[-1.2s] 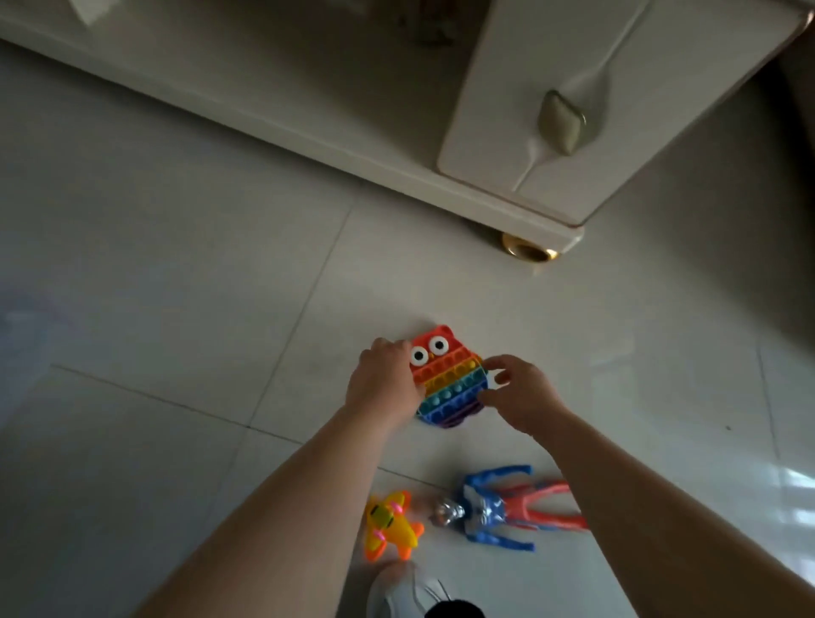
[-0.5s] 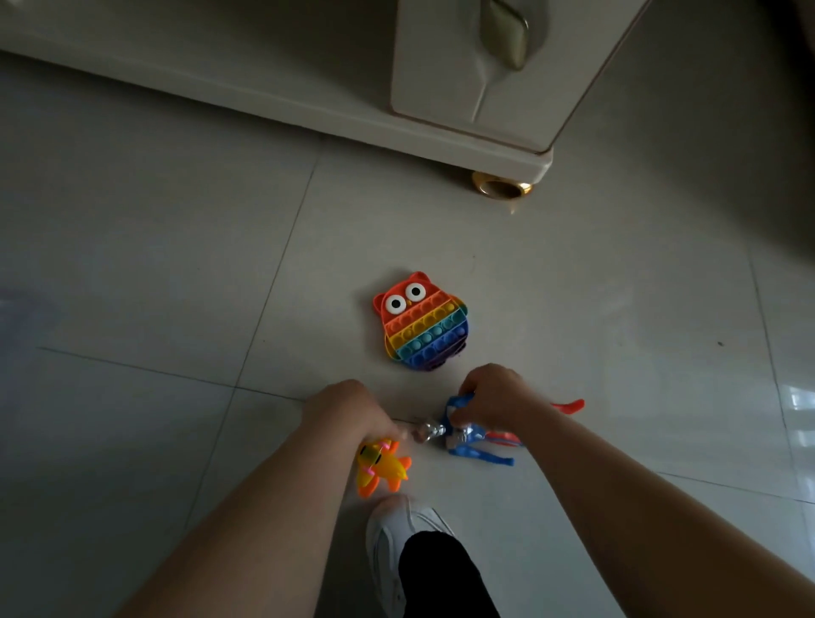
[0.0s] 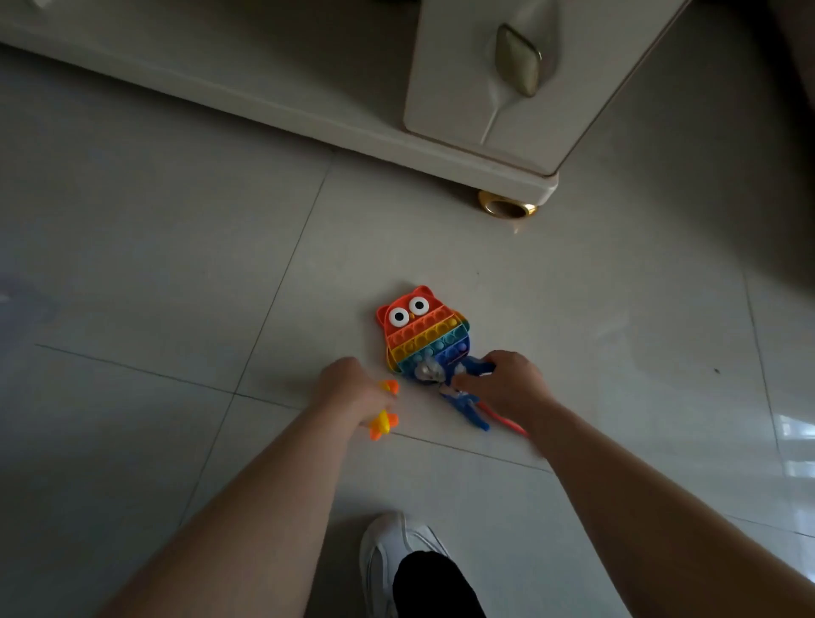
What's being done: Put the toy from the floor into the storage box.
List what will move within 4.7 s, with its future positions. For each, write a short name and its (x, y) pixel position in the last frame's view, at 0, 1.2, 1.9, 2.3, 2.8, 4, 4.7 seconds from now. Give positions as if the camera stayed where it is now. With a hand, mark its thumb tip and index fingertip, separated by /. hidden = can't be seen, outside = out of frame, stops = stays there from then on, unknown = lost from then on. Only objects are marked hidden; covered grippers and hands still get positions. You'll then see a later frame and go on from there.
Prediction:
rainbow owl pop-it toy: (424, 334) (336, 329) outside outside hidden hidden hidden
small yellow and orange toy plane: (383, 410) (305, 325) outside outside hidden hidden hidden
red and blue action figure: (484, 392) (388, 330) outside outside hidden hidden hidden
left hand: (393, 400)/(374, 398) (322, 306)/(304, 310) outside outside outside unknown
right hand: (456, 378)/(474, 384) (394, 292)/(401, 312) outside outside outside unknown

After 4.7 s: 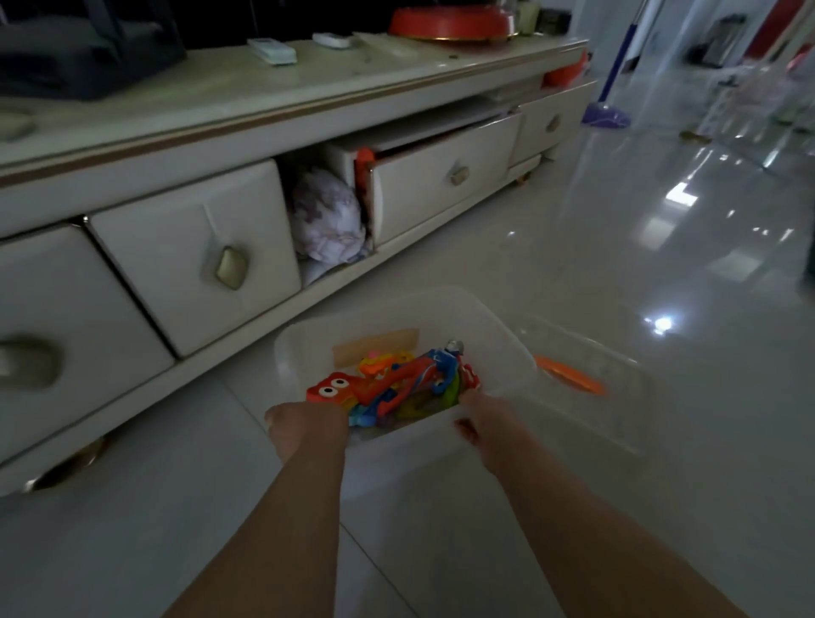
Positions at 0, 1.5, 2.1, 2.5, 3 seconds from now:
clear plastic storage box: (401, 385) (306, 380) stops
clear lid with orange handle: (570, 377) (566, 376) (560, 388) (580, 391) (571, 285)
left hand: (322, 412)/(307, 414) (513, 403)/(495, 380) (500, 415)/(476, 403) (514, 398)/(497, 400) (475, 293)/(482, 297)
right hand: (456, 396)/(459, 399) (562, 399)/(579, 372) (545, 440)/(557, 369) (569, 449)/(577, 373) (562, 364)/(555, 266)

